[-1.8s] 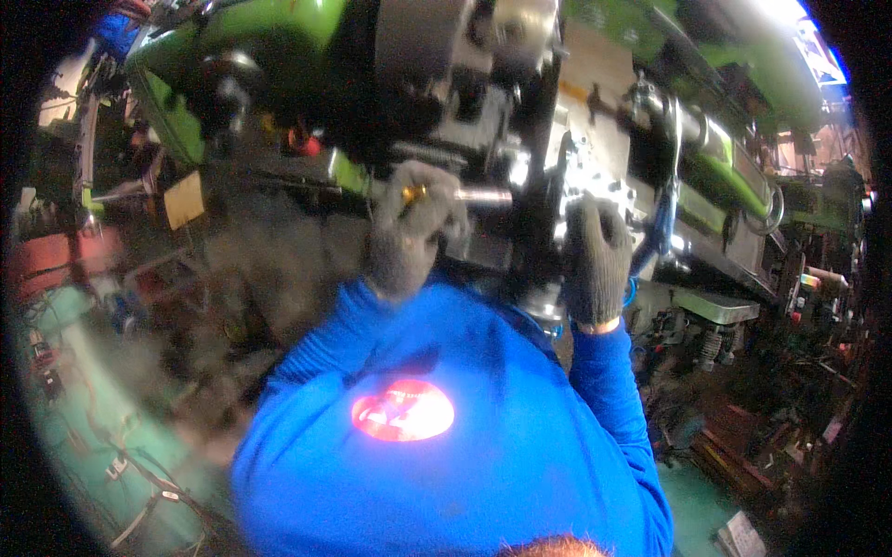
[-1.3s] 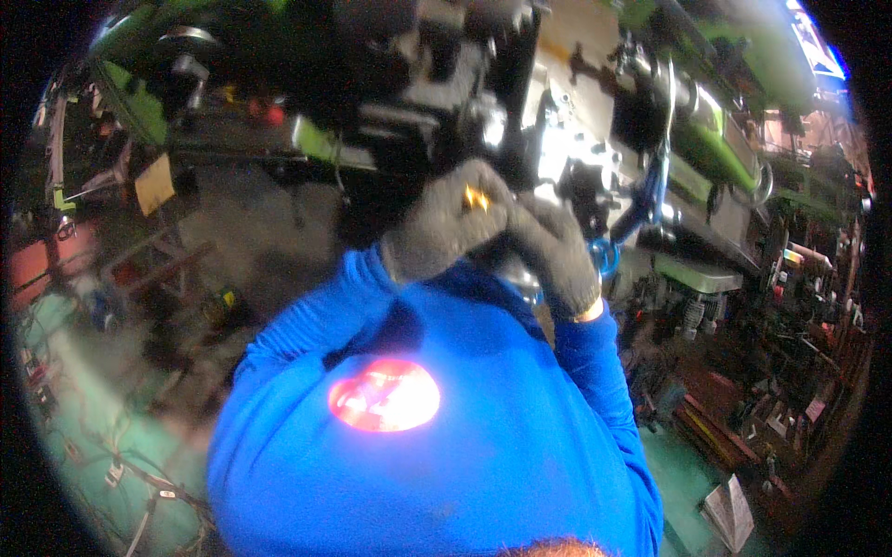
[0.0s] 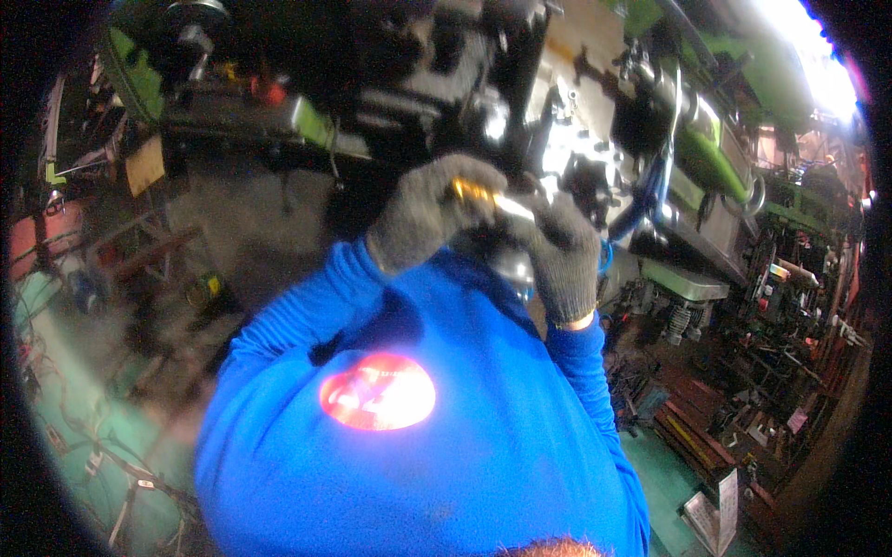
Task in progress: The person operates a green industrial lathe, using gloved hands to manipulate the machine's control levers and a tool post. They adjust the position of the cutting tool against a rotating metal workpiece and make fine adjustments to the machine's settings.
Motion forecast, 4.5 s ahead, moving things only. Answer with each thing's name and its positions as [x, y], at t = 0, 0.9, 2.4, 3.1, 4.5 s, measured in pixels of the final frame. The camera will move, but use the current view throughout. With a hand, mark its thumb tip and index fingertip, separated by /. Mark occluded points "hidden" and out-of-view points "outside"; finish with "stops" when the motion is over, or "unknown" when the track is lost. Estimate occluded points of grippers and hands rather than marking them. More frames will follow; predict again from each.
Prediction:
gold spiral tap with silver shank: [493, 199] [496, 215] [497, 215] [505, 198] [571, 48]
left hand: [498, 211]/[494, 183] [493, 232]/[485, 204] [494, 232]/[478, 210] [480, 176]/[496, 170] [571, 45]/[567, 45]
right hand: [513, 227]/[517, 205] [519, 238]/[520, 217] [525, 235]/[523, 215] [514, 233]/[523, 210] [694, 83]/[702, 85]

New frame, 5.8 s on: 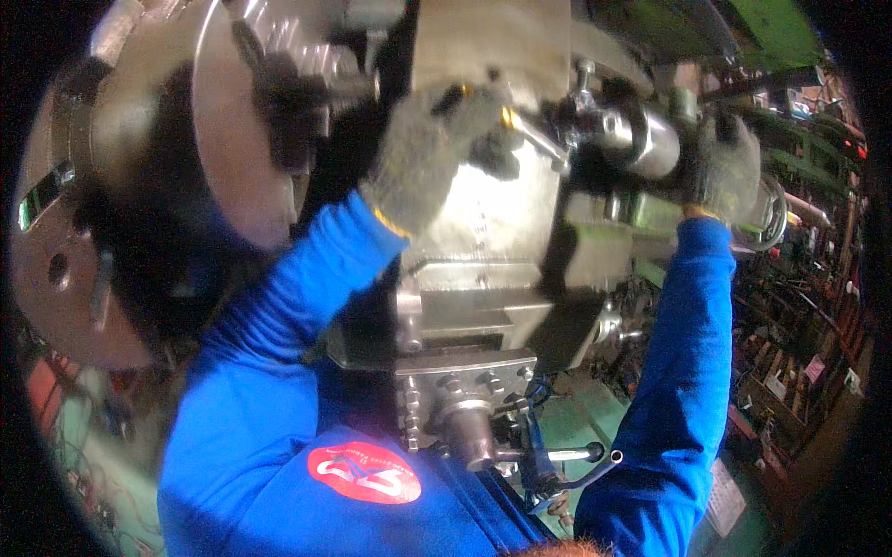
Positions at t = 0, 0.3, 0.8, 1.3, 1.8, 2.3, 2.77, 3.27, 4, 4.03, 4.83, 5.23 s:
gold spiral tap with silver shank: [513, 121] [517, 128] [520, 120] [523, 122] [524, 123] [524, 124] [516, 129] [512, 135] stops
left hand: [504, 126]/[507, 101] [498, 141]/[516, 94] [498, 125]/[524, 86] [515, 107]/[519, 108] [508, 97]/[514, 113] [504, 104]/[513, 109] [498, 125]/[510, 110] [496, 143]/[501, 116] [492, 155]/[492, 132] [491, 156]/[491, 135] [483, 153]/[490, 149] [485, 152]/[493, 147]

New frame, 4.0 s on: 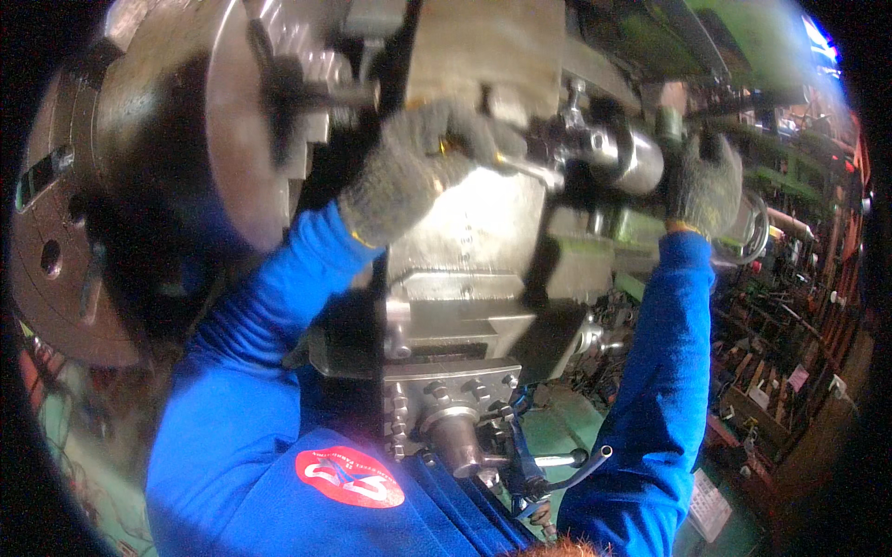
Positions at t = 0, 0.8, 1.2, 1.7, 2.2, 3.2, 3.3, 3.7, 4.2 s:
gold spiral tap with silver shank: [503, 159] [505, 162] [505, 157] [508, 150] [503, 130] [543, 127] [545, 128] [545, 127] [533, 126]
left hand: [483, 170]/[484, 149] [475, 167]/[482, 164] [476, 166]/[485, 161] [478, 164]/[490, 152] [473, 131]/[490, 112] [529, 130]/[535, 119] [528, 129]/[533, 116] [529, 129]/[535, 108] [520, 145]/[538, 122]

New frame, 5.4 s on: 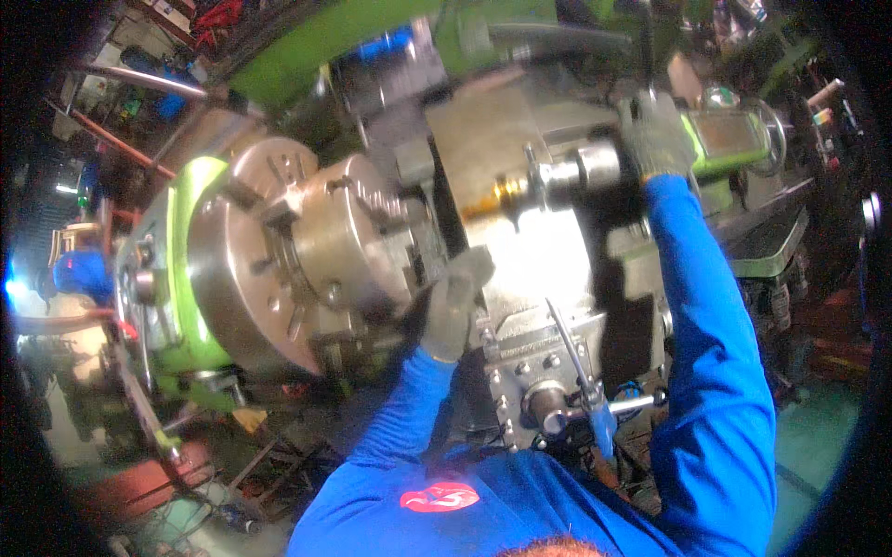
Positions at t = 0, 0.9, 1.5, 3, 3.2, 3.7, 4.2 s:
left hand: [459, 270]/[476, 250] [501, 372]/[466, 352] [508, 357]/[482, 343] [503, 377]/[476, 362] [506, 375]/[478, 362] [508, 379]/[480, 365] [501, 378]/[486, 369]
right hand: [630, 104]/[642, 105] [755, 342]/[745, 329] [793, 260]/[789, 250] [767, 122]/[769, 123] [766, 123]/[767, 124] [769, 127]/[771, 127] [772, 132]/[775, 132]

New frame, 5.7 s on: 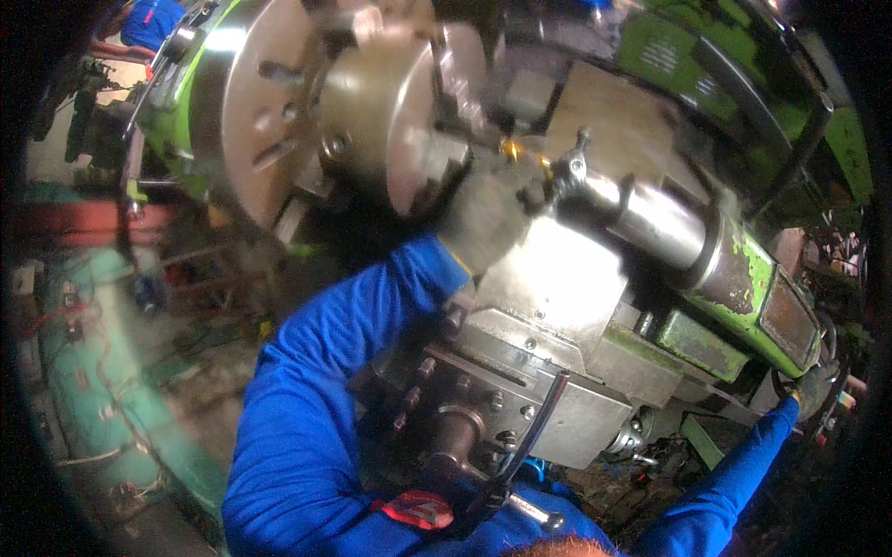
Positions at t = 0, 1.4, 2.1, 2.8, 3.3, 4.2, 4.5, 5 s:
gold spiral tap with silver shank: [530, 156] [549, 147] [547, 145] [541, 145] [533, 151] stops
left hand: [524, 160]/[535, 158] [553, 165]/[556, 158] [529, 153]/[536, 151] [533, 150]/[546, 148] [525, 182]/[531, 171] [524, 182]/[534, 160] [523, 180]/[534, 164] [531, 160]/[536, 149]
right hand: [832, 364]/[835, 364] [832, 360]/[820, 344] [828, 357]/[817, 349] [826, 368]/[817, 360] [824, 370]/[815, 364] stops

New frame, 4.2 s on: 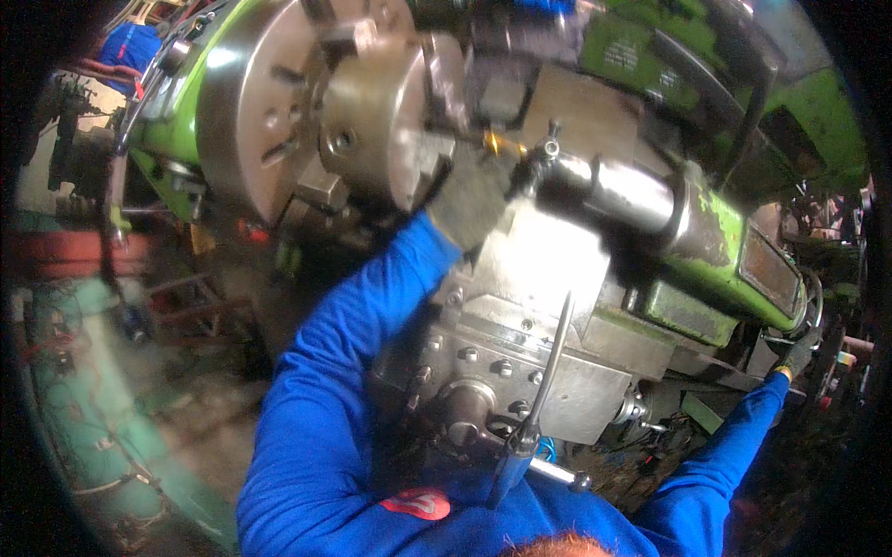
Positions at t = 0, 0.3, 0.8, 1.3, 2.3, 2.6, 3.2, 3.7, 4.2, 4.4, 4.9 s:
steel tap holder with cross screws: [544, 157] [544, 157] [544, 157] [544, 157] [544, 157] [544, 157] [544, 132] [527, 122] [533, 148] [525, 142] [534, 149]
metal tailstock handwheel: [807, 306] [806, 305] [805, 307] [804, 308] [805, 335] stops
left hand: [505, 174]/[512, 153] [503, 173]/[512, 157] [509, 154]/[513, 144] [491, 152]/[500, 148] [443, 365]/[415, 335] [446, 353]/[427, 323] [445, 340]/[431, 310] [450, 355]/[424, 321] [438, 345]/[421, 319] [441, 350]/[422, 321] [447, 352]/[424, 324]
right hand: [814, 325]/[807, 323] [812, 324]/[806, 323] [811, 327]/[805, 325] [804, 332]/[800, 331] [604, 305]/[606, 279] [557, 286]/[558, 271] [549, 154]/[547, 121] [545, 135]/[537, 113] [549, 134]/[536, 120] [541, 129]/[526, 113] [550, 137]/[540, 123]

